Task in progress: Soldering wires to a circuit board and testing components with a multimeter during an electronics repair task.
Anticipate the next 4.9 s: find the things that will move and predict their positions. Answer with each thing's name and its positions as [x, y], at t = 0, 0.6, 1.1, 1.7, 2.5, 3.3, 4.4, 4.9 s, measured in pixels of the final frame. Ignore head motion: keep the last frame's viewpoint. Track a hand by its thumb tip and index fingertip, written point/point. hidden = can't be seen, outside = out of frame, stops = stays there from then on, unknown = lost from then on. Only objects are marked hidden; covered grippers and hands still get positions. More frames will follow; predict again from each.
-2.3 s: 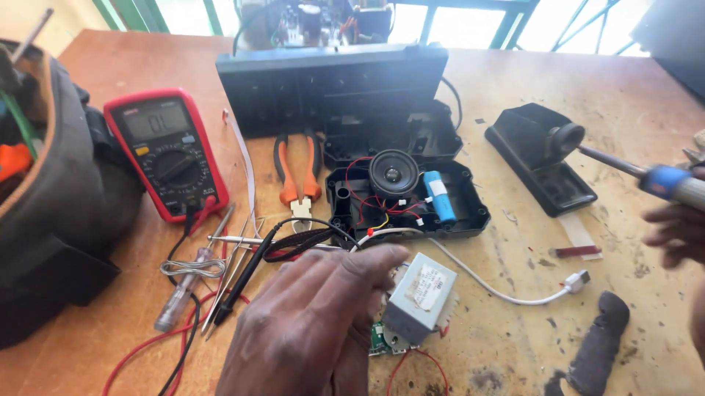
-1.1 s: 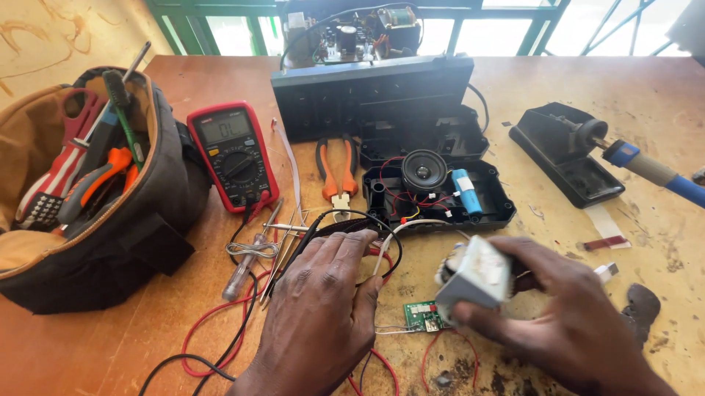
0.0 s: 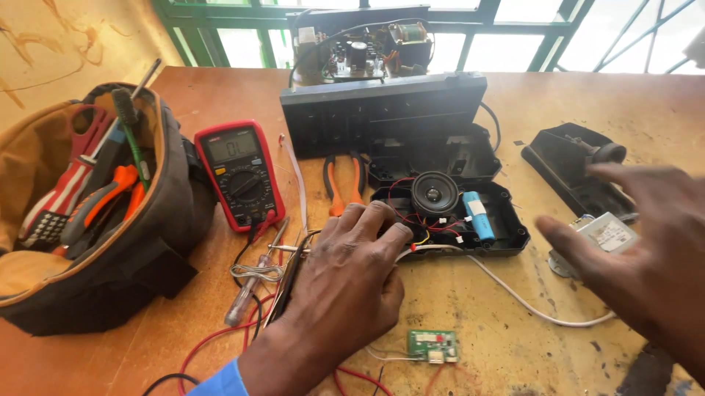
round speaker driver: [435, 192] [445, 151] [438, 144] [431, 158] [426, 159] [428, 158] stops
left hand: [389, 273]/[406, 245] [380, 279]/[399, 260] [378, 281]/[399, 261] [380, 277]/[400, 259] [378, 278]/[399, 262] [377, 272]/[398, 261] [375, 275]/[398, 263] [383, 265]/[402, 258]
right hand: [537, 226]/[587, 173] [438, 135]/[439, 159] [425, 155]/[428, 126] [414, 167]/[419, 142] [412, 165]/[425, 146] [412, 154]/[431, 149] [467, 123]/[466, 124] [488, 177]/[484, 177]

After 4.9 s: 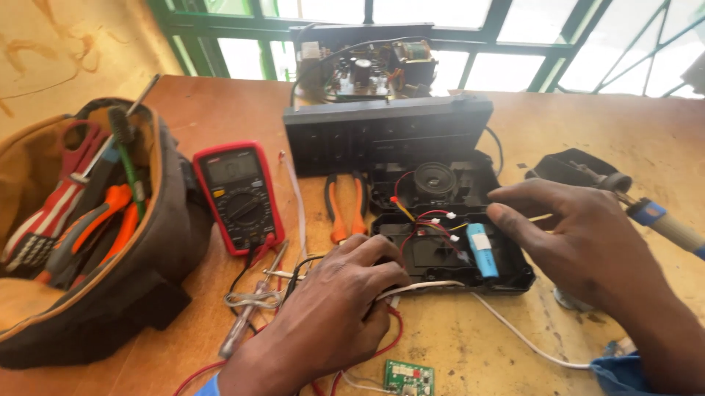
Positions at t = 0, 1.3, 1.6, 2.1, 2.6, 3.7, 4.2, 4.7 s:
round speaker driver: [434, 179] [430, 175] [432, 178] [435, 179] [428, 182] [467, 231] stops
open black speaker casing with blue battery: [446, 240] [446, 240] [446, 240] [446, 240] [446, 240] [437, 241] [438, 235] [453, 267]
left hand: [385, 300]/[405, 293] [378, 305]/[408, 291] [378, 305]/[406, 291] [380, 305]/[405, 290] [374, 310]/[398, 296] [427, 245]/[424, 246] [441, 308]/[426, 285] [434, 391]/[421, 385]
right hand: [494, 210]/[489, 207] [425, 197]/[422, 159] [431, 199]/[425, 167] [416, 187]/[436, 180] [422, 193]/[428, 174] [443, 273]/[446, 267] [461, 263]/[463, 273] [462, 304]/[507, 323]

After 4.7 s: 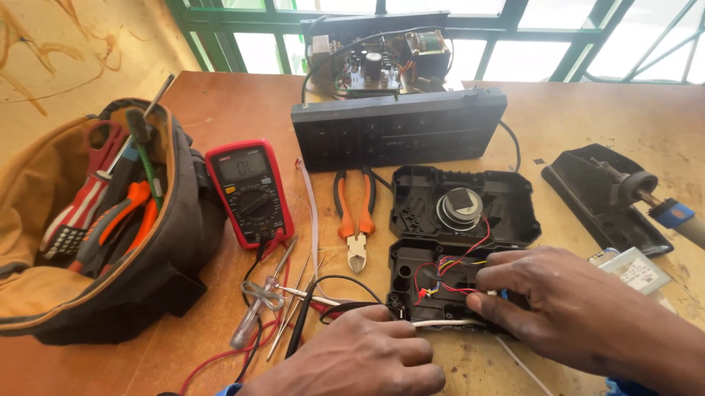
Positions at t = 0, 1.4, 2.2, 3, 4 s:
open black speaker casing with blue battery: [457, 262] [484, 282] [481, 262] [484, 258] [482, 290]
black multimeter probe with lead: [300, 321] [280, 338] [293, 341] [213, 341] [300, 344]
clear-handled tester screwdriver: [253, 316] hidden hidden [234, 284] [366, 321]
metal tweezers: [289, 311] hidden hidden [253, 263] [412, 255]
left hand: [431, 382]/[418, 377] [323, 322]/[349, 287] [282, 306]/[277, 256] [238, 301]/[225, 304] [376, 293]/[432, 229]
right hand: [464, 299]/[509, 319] [458, 303]/[535, 296] [404, 314]/[399, 286] [388, 308]/[390, 279] [520, 190]/[491, 228]

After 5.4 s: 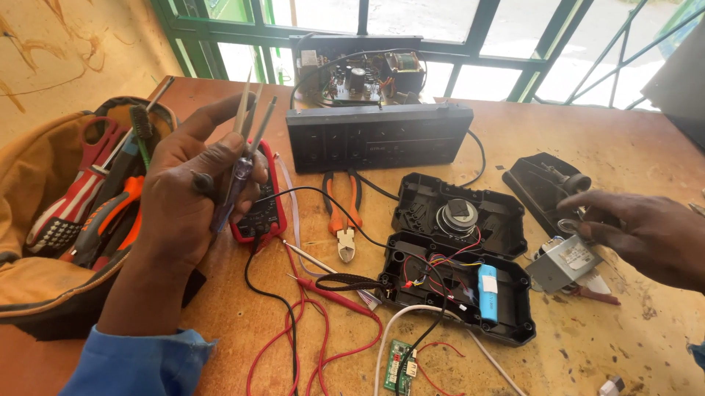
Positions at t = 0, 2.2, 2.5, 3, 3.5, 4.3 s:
black multimeter probe with lead: [203, 184] [111, 220] [104, 226] [94, 180] [174, 193] [481, 279]
clear-handled tester screwdriver: [237, 181] [107, 171] [90, 170] [86, 211] [82, 213] [73, 219]
metal tweezers: [242, 110] [126, 148] hidden hidden hidden hidden
small coil of solder wire: [571, 225] hidden hidden [584, 238] stops
left hand: [239, 137]/[253, 100] [121, 194]/[91, 183] [88, 184]/[77, 177] [82, 191]/[86, 166] [144, 214]/[158, 195] [412, 268]/[428, 231]
right hand: [583, 225]/[565, 215] [596, 242]/[577, 240] [474, 224]/[483, 206] [171, 222]/[175, 210] [252, 150]/[257, 167] [471, 339]/[411, 250]

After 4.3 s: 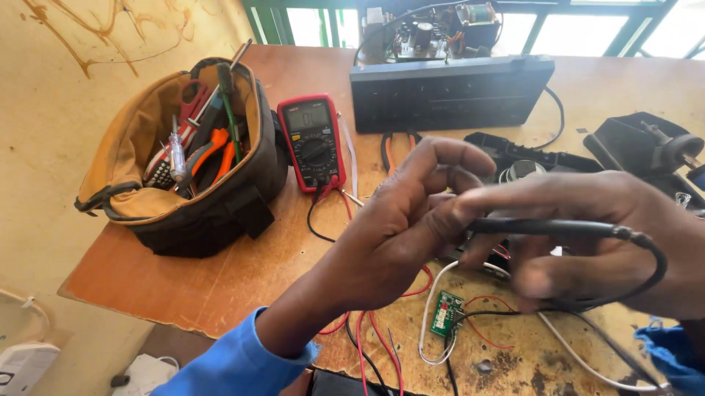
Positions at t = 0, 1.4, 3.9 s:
red multimeter probe with lead: [391, 251] [391, 251] [366, 248]
left hand: [467, 205]/[486, 175] [378, 312]/[377, 313] [273, 192]/[289, 162]
right hand: [523, 283]/[467, 200] [491, 246]/[471, 251] unknown

